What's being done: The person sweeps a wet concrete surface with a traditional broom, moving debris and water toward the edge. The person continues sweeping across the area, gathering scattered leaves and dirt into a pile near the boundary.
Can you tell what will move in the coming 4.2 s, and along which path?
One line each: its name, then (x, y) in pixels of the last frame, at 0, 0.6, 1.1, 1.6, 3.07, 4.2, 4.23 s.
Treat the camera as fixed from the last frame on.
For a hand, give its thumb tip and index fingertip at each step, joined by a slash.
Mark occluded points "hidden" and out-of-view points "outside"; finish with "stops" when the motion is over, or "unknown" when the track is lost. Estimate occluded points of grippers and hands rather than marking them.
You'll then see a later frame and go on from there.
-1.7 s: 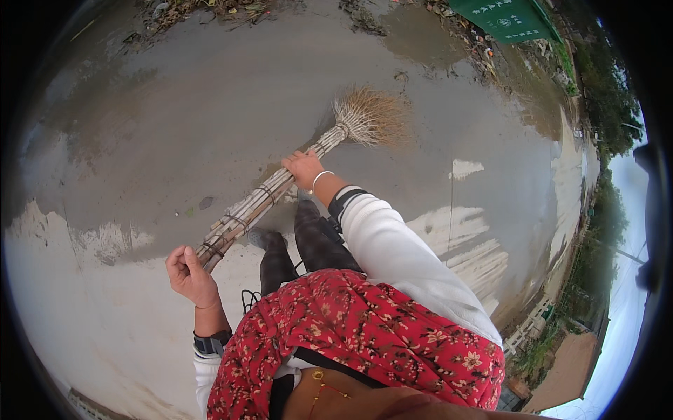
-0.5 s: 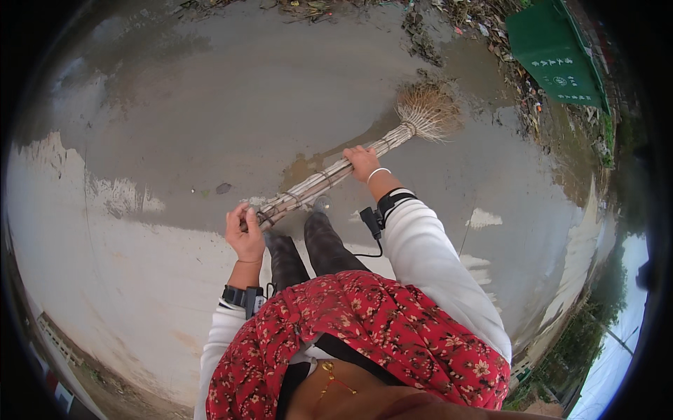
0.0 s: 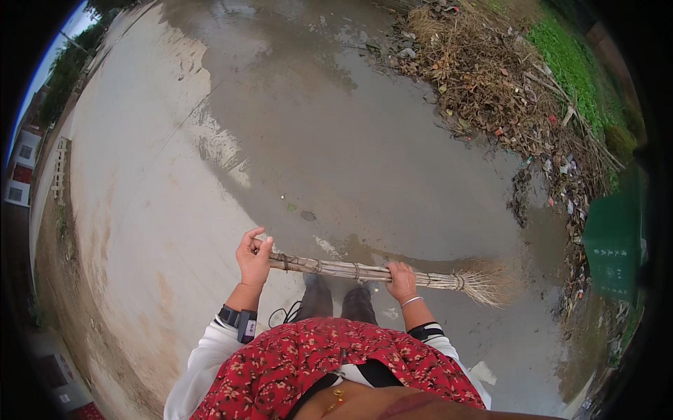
bundled twig broom: (381, 274) (286, 199) (397, 247) (400, 260) (270, 243) (187, 142) (185, 139)
left hand: (270, 239)/(264, 231) (157, 295)/(155, 290) (306, 221)/(303, 212) (235, 230)/(230, 221) (180, 229)/(175, 218) (129, 168)/(128, 165) (128, 167)/(127, 164)
right hand: (389, 277)/(389, 269) (275, 218)/(267, 214) (399, 254)/(398, 244) (379, 264)/(377, 256) (309, 248)/(305, 233) (214, 152)/(213, 148) (211, 148)/(210, 144)

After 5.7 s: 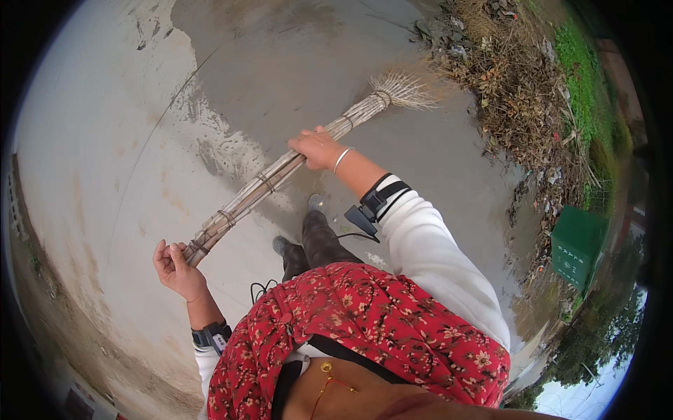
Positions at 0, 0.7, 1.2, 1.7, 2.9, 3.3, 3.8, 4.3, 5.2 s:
bundled twig broom: (305, 150) (365, 188) (374, 231) (313, 243) (432, 244) (420, 260) (376, 232) (330, 215) (360, 147)
left hand: (175, 244)/(167, 238) (281, 188)/(277, 182) (268, 208)/(264, 198) (173, 263)/(170, 256) (379, 204)/(378, 195) (386, 201)/(385, 192) (271, 178)/(271, 166) (205, 188)/(207, 168) (139, 252)/(142, 252)
right hand: (309, 159)/(300, 153) (370, 195)/(367, 183) (372, 236)/(373, 223) (313, 242)/(307, 232) (422, 246)/(422, 232) (405, 263)/(406, 250) (373, 232)/(373, 216) (340, 211)/(340, 193) (356, 161)/(363, 146)

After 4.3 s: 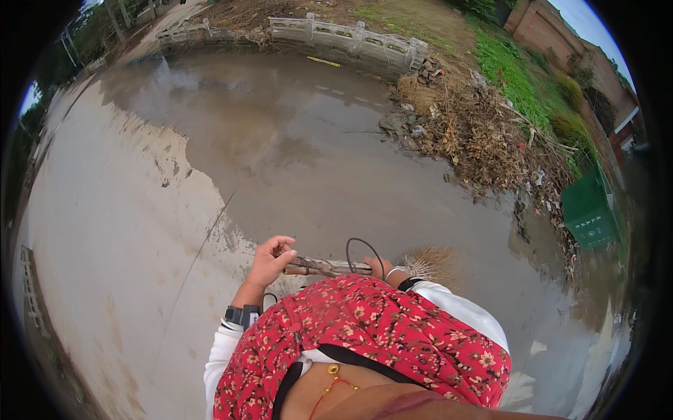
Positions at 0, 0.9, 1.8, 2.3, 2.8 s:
bundled twig broom: (363, 269) (367, 230) (281, 215) (270, 189) (248, 189)
left hand: (294, 252)/(293, 242) (209, 347)/(211, 348) (135, 261)/(136, 260) (170, 354)/(173, 354) (114, 322)/(117, 322)
right hand: (369, 277)/(365, 265) (368, 240)/(368, 229) (283, 226)/(286, 214) (269, 197)/(272, 186) (246, 199)/(248, 186)

